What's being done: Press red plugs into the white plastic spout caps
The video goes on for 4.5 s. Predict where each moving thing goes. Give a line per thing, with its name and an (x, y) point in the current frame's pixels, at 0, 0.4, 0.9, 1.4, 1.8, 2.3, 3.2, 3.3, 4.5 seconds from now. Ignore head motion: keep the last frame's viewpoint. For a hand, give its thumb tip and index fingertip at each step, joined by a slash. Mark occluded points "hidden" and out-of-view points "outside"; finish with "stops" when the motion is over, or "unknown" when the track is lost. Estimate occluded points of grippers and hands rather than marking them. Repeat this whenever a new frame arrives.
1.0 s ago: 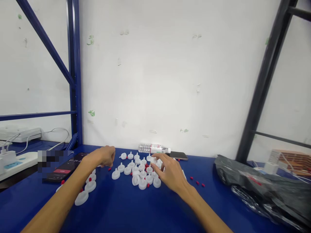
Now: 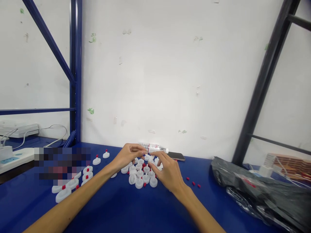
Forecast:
white plastic spout cap: (151, 159) (150, 157) (133, 147) (110, 162) (107, 163) stops
white plastic spout cap: hidden hidden hidden hidden (146, 178) (146, 176) (159, 156) (159, 157) (155, 162)
small red plug: (145, 153) (147, 153) hidden hidden hidden hidden (108, 157) stops
small red plug: (145, 184) (145, 184) (145, 184) (145, 184) (145, 184) (145, 184) hidden hidden (151, 161)
left hand: (148, 151)/(147, 153) (151, 153)/(150, 153) (137, 144)/(136, 144) (117, 155)/(114, 150) (112, 158)/(109, 155) (113, 156)/(110, 152) (147, 183)/(147, 182) (146, 186)/(148, 182) (152, 159)/(154, 162)
right hand: (152, 163)/(150, 156) (151, 161)/(152, 155) (156, 157)/(155, 149) (157, 159)/(153, 155) (148, 170)/(147, 171) (146, 172)/(145, 174) (161, 153)/(161, 155) (160, 153)/(160, 156) (150, 162)/(151, 152)

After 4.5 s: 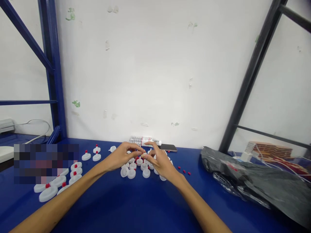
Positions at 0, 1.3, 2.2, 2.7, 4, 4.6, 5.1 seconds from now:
white plastic spout cap: (147, 154) (107, 151) (102, 156) hidden hidden hidden hidden
left hand: (143, 152)/(146, 155) (112, 148)/(110, 144) (107, 153)/(105, 149) (109, 152)/(107, 147) (125, 167)/(120, 166) (127, 167)/(123, 166) (131, 156)/(129, 155)
right hand: (142, 154)/(143, 145) (150, 146)/(148, 141) (142, 161)/(139, 159) (142, 163)/(137, 162) (142, 161)/(139, 152) (142, 163)/(138, 152) (141, 164)/(138, 150)

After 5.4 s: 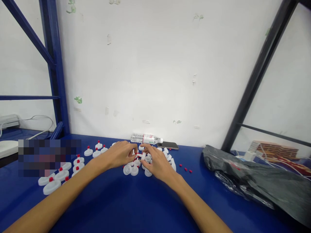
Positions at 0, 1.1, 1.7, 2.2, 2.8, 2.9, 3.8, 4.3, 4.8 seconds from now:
white plastic spout cap: (142, 156) (146, 151) (117, 133) (110, 141) hidden hidden hidden hidden hidden
small red plug: (137, 155) (141, 150) hidden hidden hidden hidden hidden hidden hidden
left hand: (134, 155)/(135, 155) (143, 149)/(142, 151) (127, 133)/(125, 134) (114, 139)/(110, 137) (110, 145)/(106, 143) (109, 147)/(105, 144) unknown
right hand: (143, 161)/(140, 147) (146, 155)/(144, 141) (147, 147)/(146, 137) (146, 151)/(143, 141) (145, 152)/(141, 144) (145, 153)/(141, 144) (144, 154)/(140, 144) (143, 156)/(139, 146) (146, 152)/(142, 144)

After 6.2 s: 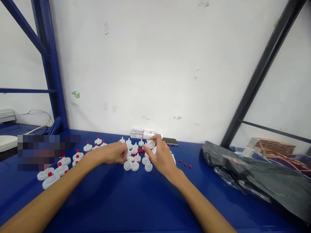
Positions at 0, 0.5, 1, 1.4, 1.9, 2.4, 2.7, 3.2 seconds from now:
white plastic spout cap: (151, 144) (144, 147) (144, 149) (144, 149) (142, 151) (135, 156) (135, 154) hidden
small red plug: hidden (128, 142) (108, 183) (108, 183) (121, 157) (131, 156) (133, 154) hidden
left hand: (126, 164)/(122, 163) (128, 147)/(128, 149) (135, 138)/(134, 142) (113, 182)/(116, 175) (125, 163)/(122, 166) (130, 157)/(130, 158) (131, 155)/(132, 156) unknown
right hand: (146, 145)/(149, 141) (140, 151)/(140, 144) (140, 152)/(142, 146) (140, 153)/(142, 146) (138, 155)/(140, 148) (130, 162)/(133, 153) (131, 160)/(133, 152) (142, 148)/(137, 146)

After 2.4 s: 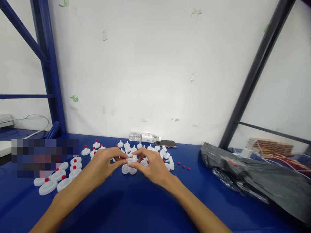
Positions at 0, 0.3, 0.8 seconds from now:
right hand: (128, 165)/(131, 156) (128, 164)/(131, 155) (140, 151)/(135, 149)

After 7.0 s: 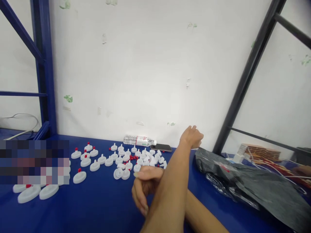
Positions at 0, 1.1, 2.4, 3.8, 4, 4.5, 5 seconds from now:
left hand: (203, 141)/(203, 134) (109, 150)/(104, 150) (145, 148)/(134, 149) (151, 154)/(149, 143) (151, 153)/(150, 139) (146, 146)/(146, 139) (110, 144)/(108, 141)
right hand: (132, 168)/(127, 182) (172, 132)/(170, 138) (164, 146)/(163, 145) (146, 149)/(145, 148) (146, 148)/(145, 147) (150, 145)/(149, 141) (154, 141)/(153, 142)

